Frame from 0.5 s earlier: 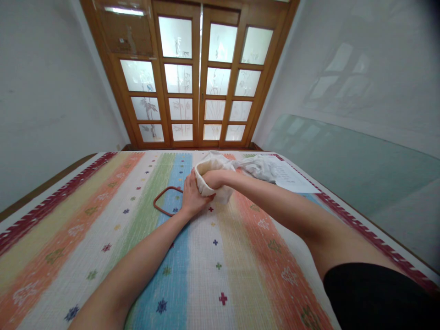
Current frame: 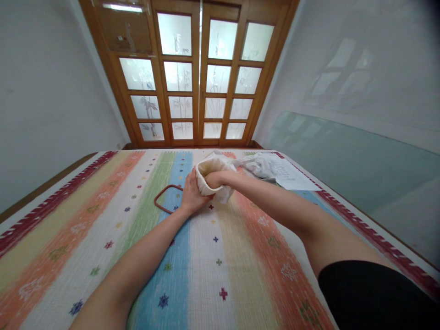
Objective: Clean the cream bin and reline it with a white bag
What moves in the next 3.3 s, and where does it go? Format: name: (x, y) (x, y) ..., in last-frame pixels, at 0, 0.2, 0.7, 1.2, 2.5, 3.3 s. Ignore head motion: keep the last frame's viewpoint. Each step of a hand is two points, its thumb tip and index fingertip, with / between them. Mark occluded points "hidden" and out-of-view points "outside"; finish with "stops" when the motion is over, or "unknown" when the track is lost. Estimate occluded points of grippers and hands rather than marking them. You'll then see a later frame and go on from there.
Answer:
cream bin: (210, 184) (211, 184) (209, 184) (199, 177) stops
white plastic bag: (216, 179) (217, 180) (215, 181) (205, 173) stops
left hand: (214, 195)/(196, 168) (213, 195)/(197, 168) (211, 194)/(194, 167) (200, 187)/(185, 163) (196, 184)/(184, 157) (209, 182)/(206, 181)

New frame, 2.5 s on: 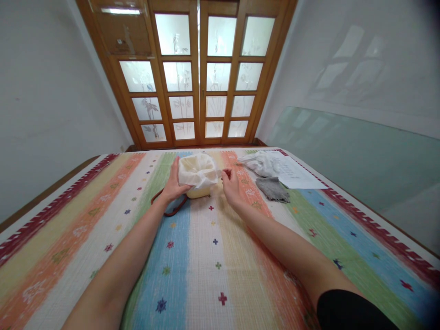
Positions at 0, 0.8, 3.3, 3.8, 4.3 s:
white plastic bag: (200, 171) (203, 171) (202, 180) (202, 182) (201, 185)
left hand: (194, 185)/(181, 158) (207, 182)/(204, 182) (178, 166)/(191, 164) unknown

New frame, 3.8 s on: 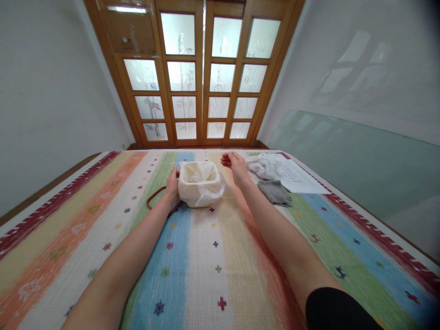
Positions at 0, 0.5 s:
right hand: (228, 152)/(224, 157) (201, 187)/(201, 188)

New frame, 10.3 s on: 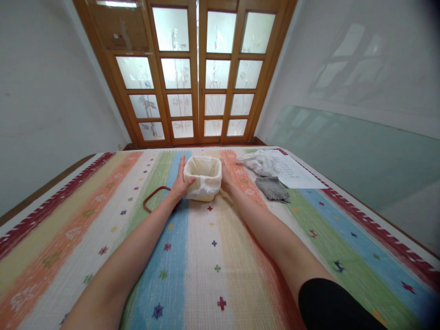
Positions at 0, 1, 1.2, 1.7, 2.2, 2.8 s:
left hand: (194, 177)/(188, 158) (203, 179)/(203, 182) (203, 178)/(203, 183) (181, 159)/(187, 159) (178, 157)/(186, 160) (176, 164)/(184, 159)

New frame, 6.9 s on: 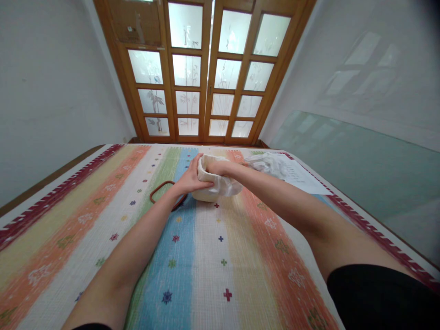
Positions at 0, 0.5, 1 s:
white plastic bag: (218, 179) (219, 180) (209, 192)
left hand: (213, 185)/(204, 153) (214, 189)/(208, 153) (198, 157)/(203, 154)

